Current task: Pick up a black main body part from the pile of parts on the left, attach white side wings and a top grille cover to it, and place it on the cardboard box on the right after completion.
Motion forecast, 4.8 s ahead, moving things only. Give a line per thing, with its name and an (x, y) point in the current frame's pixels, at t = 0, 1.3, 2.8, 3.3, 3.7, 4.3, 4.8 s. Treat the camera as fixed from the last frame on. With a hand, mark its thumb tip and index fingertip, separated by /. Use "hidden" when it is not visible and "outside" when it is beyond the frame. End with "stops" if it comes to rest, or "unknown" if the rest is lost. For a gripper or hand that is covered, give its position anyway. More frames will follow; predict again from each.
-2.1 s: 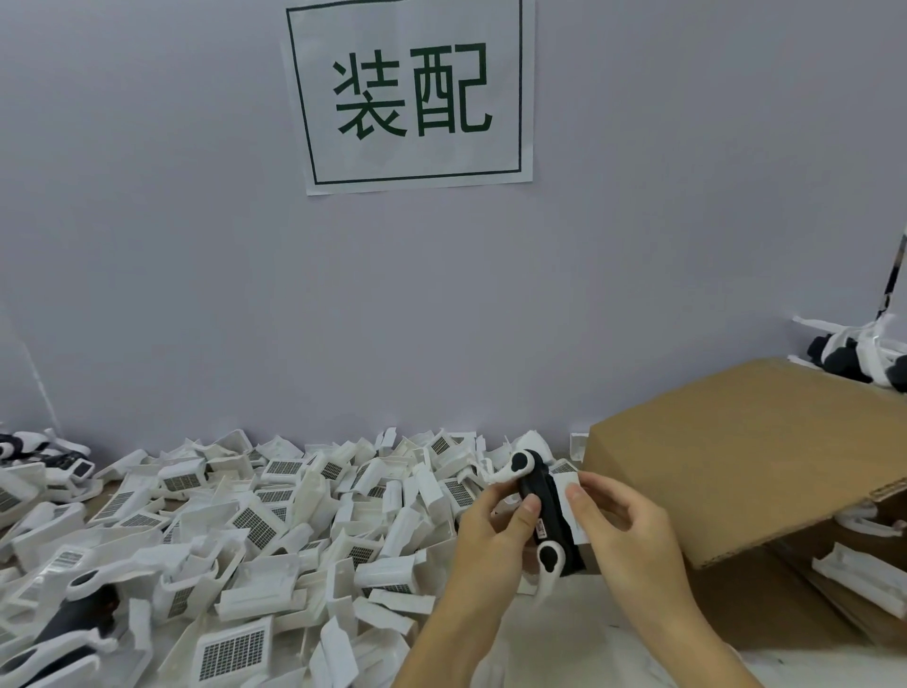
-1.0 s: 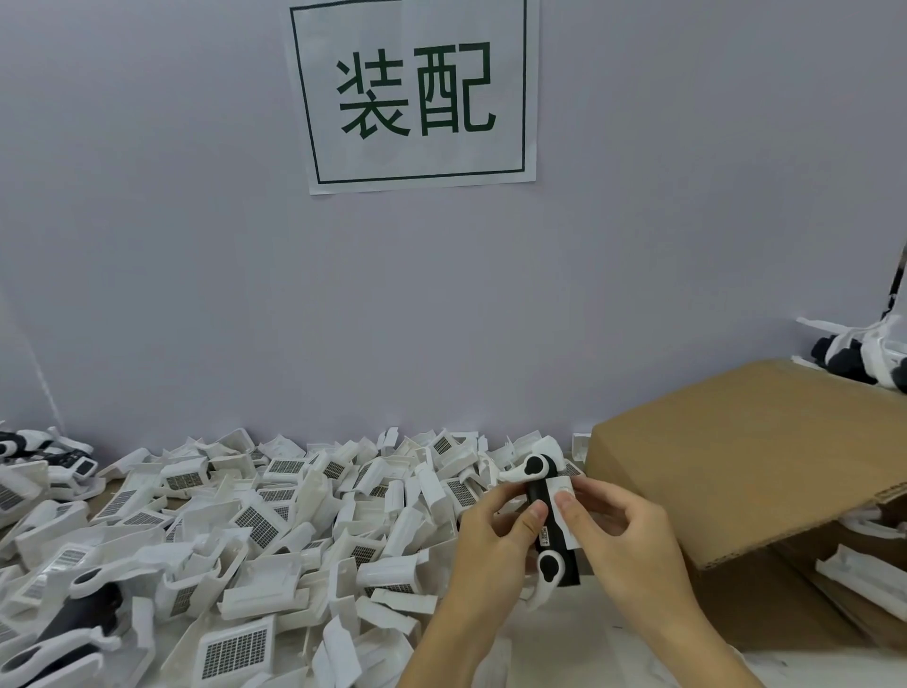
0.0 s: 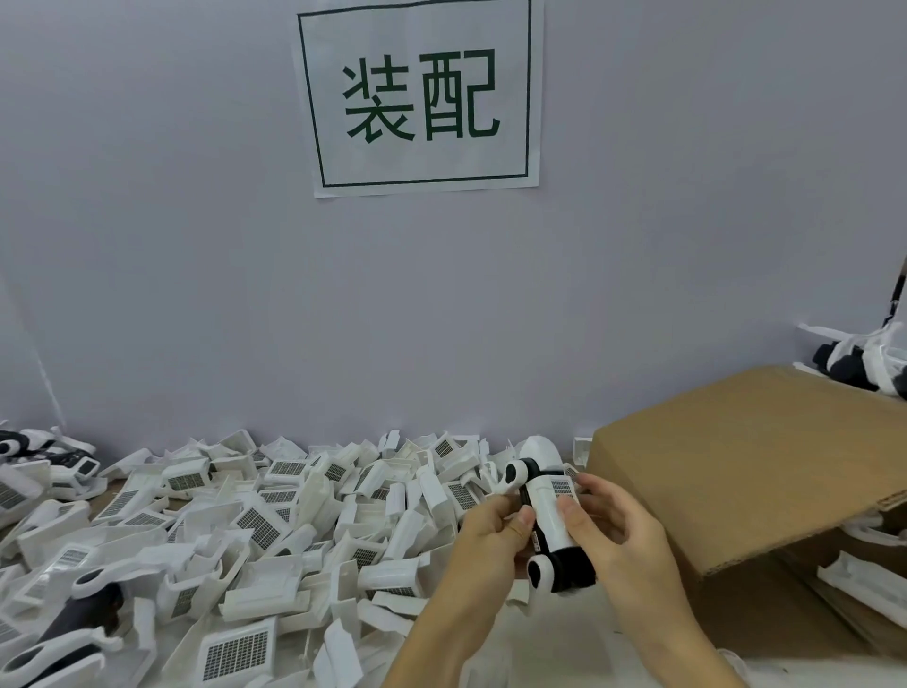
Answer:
black and white toy robot dog: (553, 516) (556, 535) (552, 519) (551, 516) (530, 491) (562, 497) (555, 514)
left hand: (526, 512)/(550, 504) (539, 483)/(580, 504) (547, 506)/(569, 501) (549, 509)/(561, 494) (508, 494)/(531, 473) (460, 483)/(475, 458) (471, 470)/(495, 461)
right hand: (559, 498)/(563, 475) (554, 493)/(526, 510) (554, 507)/(535, 500) (555, 502)/(542, 494) (509, 533)/(549, 470) (598, 485)/(574, 494) (597, 498)/(553, 524)

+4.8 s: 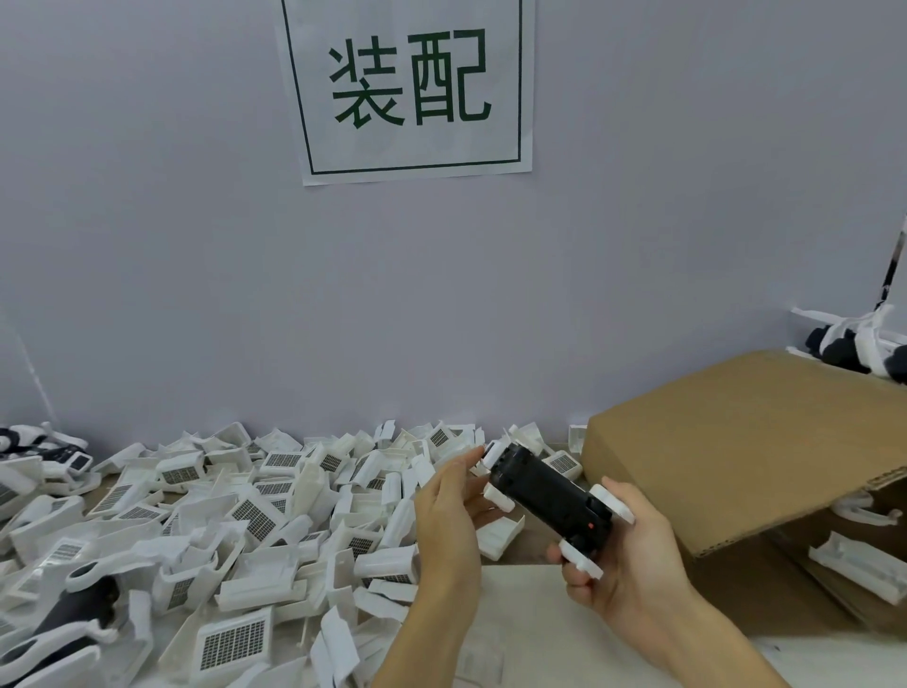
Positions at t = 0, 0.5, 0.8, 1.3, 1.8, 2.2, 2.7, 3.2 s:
black and white toy robot dog: (550, 499) (524, 483) (505, 493) (512, 479) (536, 498) (496, 527) (672, 383) (902, 326)
left hand: (466, 458)/(490, 448) (459, 428)/(478, 446) (459, 468)/(458, 446) (466, 436)/(472, 427) (479, 442)/(492, 434) (462, 463)/(474, 451) (442, 439)/(453, 428) (459, 463)/(476, 453)
right hand: (591, 483)/(548, 509) (536, 506)/(543, 465) (520, 559)/(517, 479) (526, 528)/(528, 468) (571, 479)/(539, 489) (512, 563)/(509, 563) (671, 404)/(647, 395) outside/(895, 307)

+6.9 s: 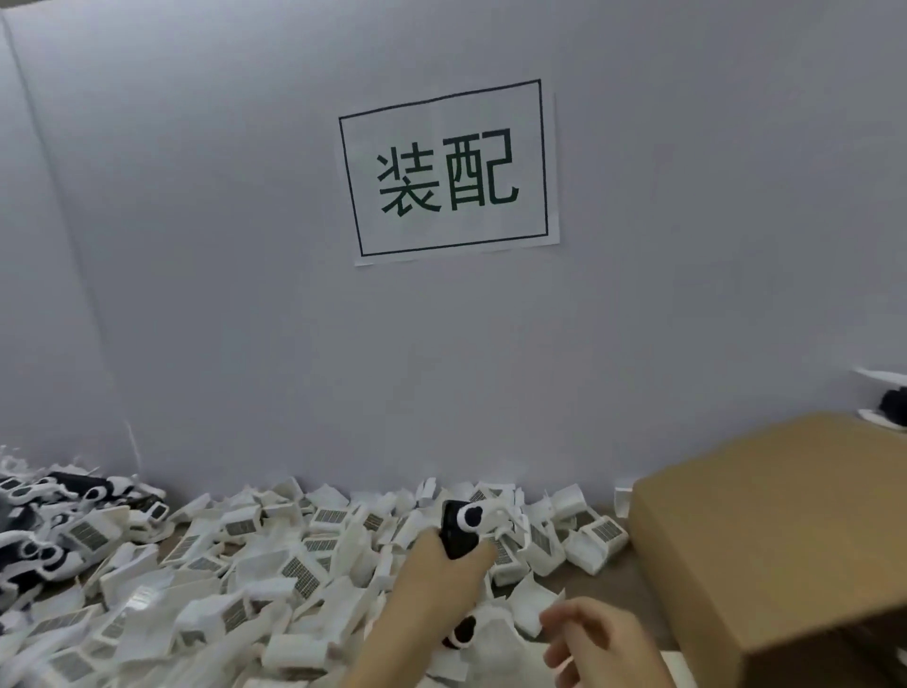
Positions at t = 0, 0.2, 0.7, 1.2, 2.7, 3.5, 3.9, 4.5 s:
black toy body with white legs: (461, 565) (481, 567) (514, 548) (566, 605) (566, 565) (562, 563) (599, 571) (611, 581)
left hand: (483, 541)/(470, 558) (499, 550)/(490, 551) (519, 579)/(504, 539) (525, 592)/(566, 580) (558, 553)/(576, 553) (560, 561)/(568, 543) (583, 593)/(610, 567) (590, 611)/(614, 566)
right hand: (569, 651)/(549, 663) (565, 626)/(534, 634) (581, 609)/(560, 556) (543, 651)/(528, 551) (548, 628)/(558, 594) (572, 623)/(565, 544) (566, 580)/(598, 540) (576, 569)/(610, 550)

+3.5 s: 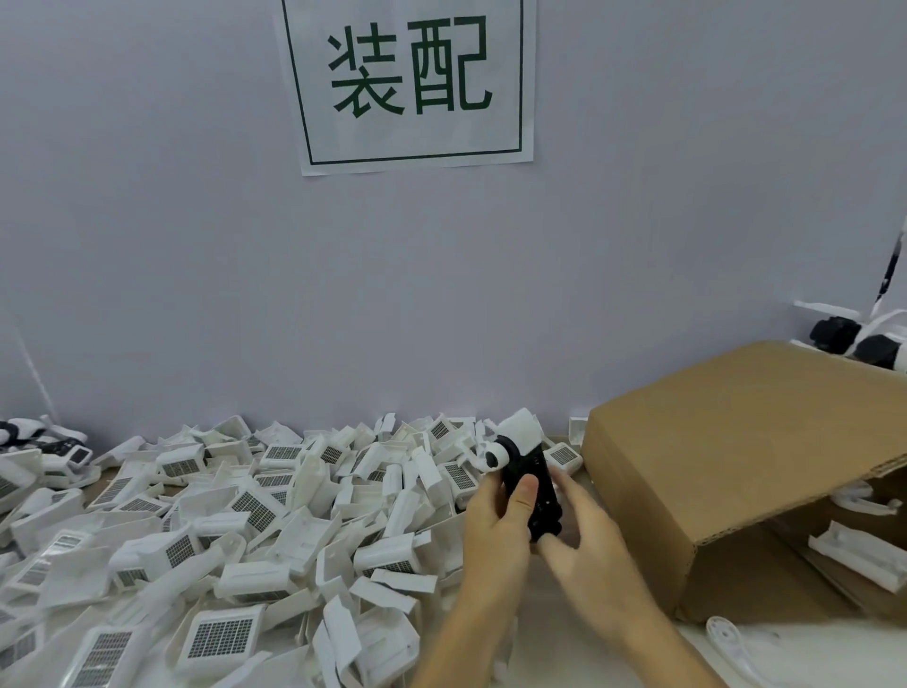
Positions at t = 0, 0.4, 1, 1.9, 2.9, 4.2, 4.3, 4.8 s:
black toy body with white legs: (527, 479) (563, 485) (574, 493) (506, 486) (485, 478) (502, 489) stops
left hand: (526, 478)/(534, 461) (547, 506)/(574, 481) (552, 522)/(576, 480) (492, 449)/(516, 468) (467, 468)/(516, 475) (487, 466)/(511, 465) (485, 467)/(510, 465) (487, 468)/(515, 472)
right hand: (536, 533)/(530, 462) (533, 494)/(564, 456) (542, 484)/(574, 465) (577, 479)/(556, 463) (535, 479)/(501, 474) (517, 533)/(503, 484) (516, 532)/(502, 483) (510, 535)/(501, 490)

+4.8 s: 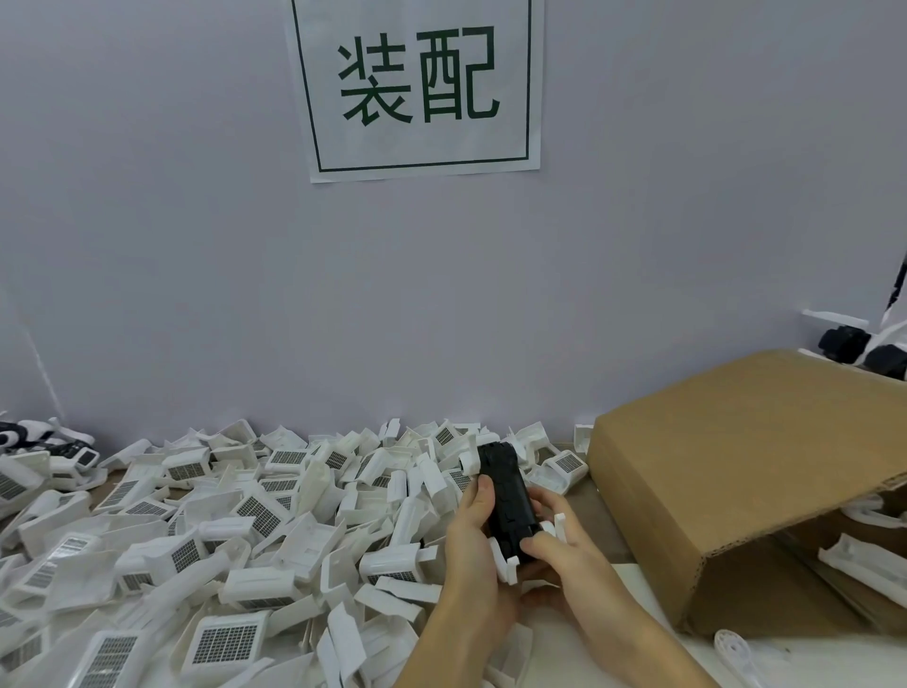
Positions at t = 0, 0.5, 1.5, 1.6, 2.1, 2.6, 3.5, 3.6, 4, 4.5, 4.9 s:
black toy body with white legs: (507, 501) (510, 498) (508, 498) (502, 495) (398, 420) (447, 449) (524, 475) (516, 468) (535, 475) stops
white grille cover: (510, 653) (510, 653) (510, 653) (510, 653) (510, 653) (504, 601) (571, 494) (563, 484) (568, 480) (567, 484) (554, 483)
left hand: (492, 476)/(521, 480) (494, 475)/(519, 475) (492, 473)/(519, 476) (486, 471)/(519, 478) (402, 417)/(417, 416) (485, 431)/(477, 441) (540, 476)/(540, 455) (534, 467)/(537, 451) (547, 461)/(557, 442) (561, 475)/(566, 451) (557, 471)/(561, 454)
right hand: (515, 544)/(507, 498) (517, 540)/(507, 494) (515, 542)/(505, 496) (508, 539)/(498, 490) (536, 558)/(508, 539) (520, 580)/(524, 594) (559, 484)/(544, 471) (537, 505)/(537, 463) (545, 486)/(551, 465) (546, 489)/(549, 470) (537, 496)/(541, 476)

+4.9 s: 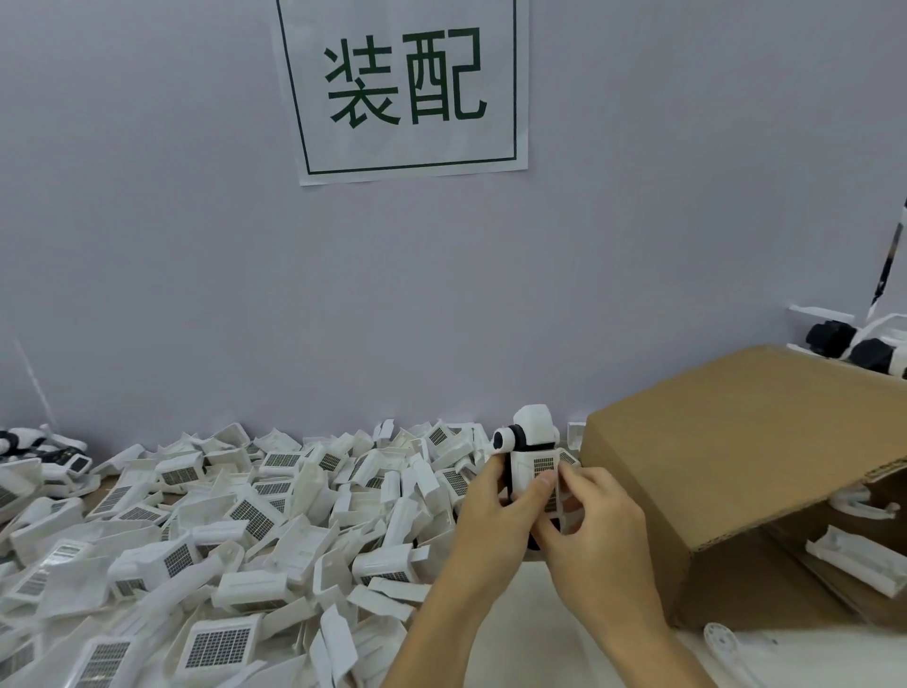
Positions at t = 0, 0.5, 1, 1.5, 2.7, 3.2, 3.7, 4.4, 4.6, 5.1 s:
black toy body with white legs: (531, 475) (546, 501) (548, 507) (546, 504) (540, 487) (531, 475) (551, 482) (528, 487) (521, 488) (507, 495)
white grille cover: (536, 482) (548, 504) (549, 513) (546, 506) (537, 486) (534, 470) (570, 462) (532, 475) (520, 483) (510, 480)
left hand: (547, 470)/(551, 452) (534, 454)/(570, 473) (533, 462)/(565, 494) (536, 461)/(568, 478) (538, 496)/(548, 473) (498, 457)/(539, 467) (470, 432)/(481, 415) (478, 441)/(489, 437) (465, 452)/(477, 436) (462, 429)/(460, 434)
right hand: (528, 495)/(532, 474) (553, 462)/(516, 481) (550, 467)/(525, 480) (552, 471)/(524, 484) (553, 481)/(532, 480) (509, 511)/(542, 453) (584, 468)/(550, 497) (549, 496)/(536, 469) (526, 533)/(525, 465) (510, 526)/(511, 478)

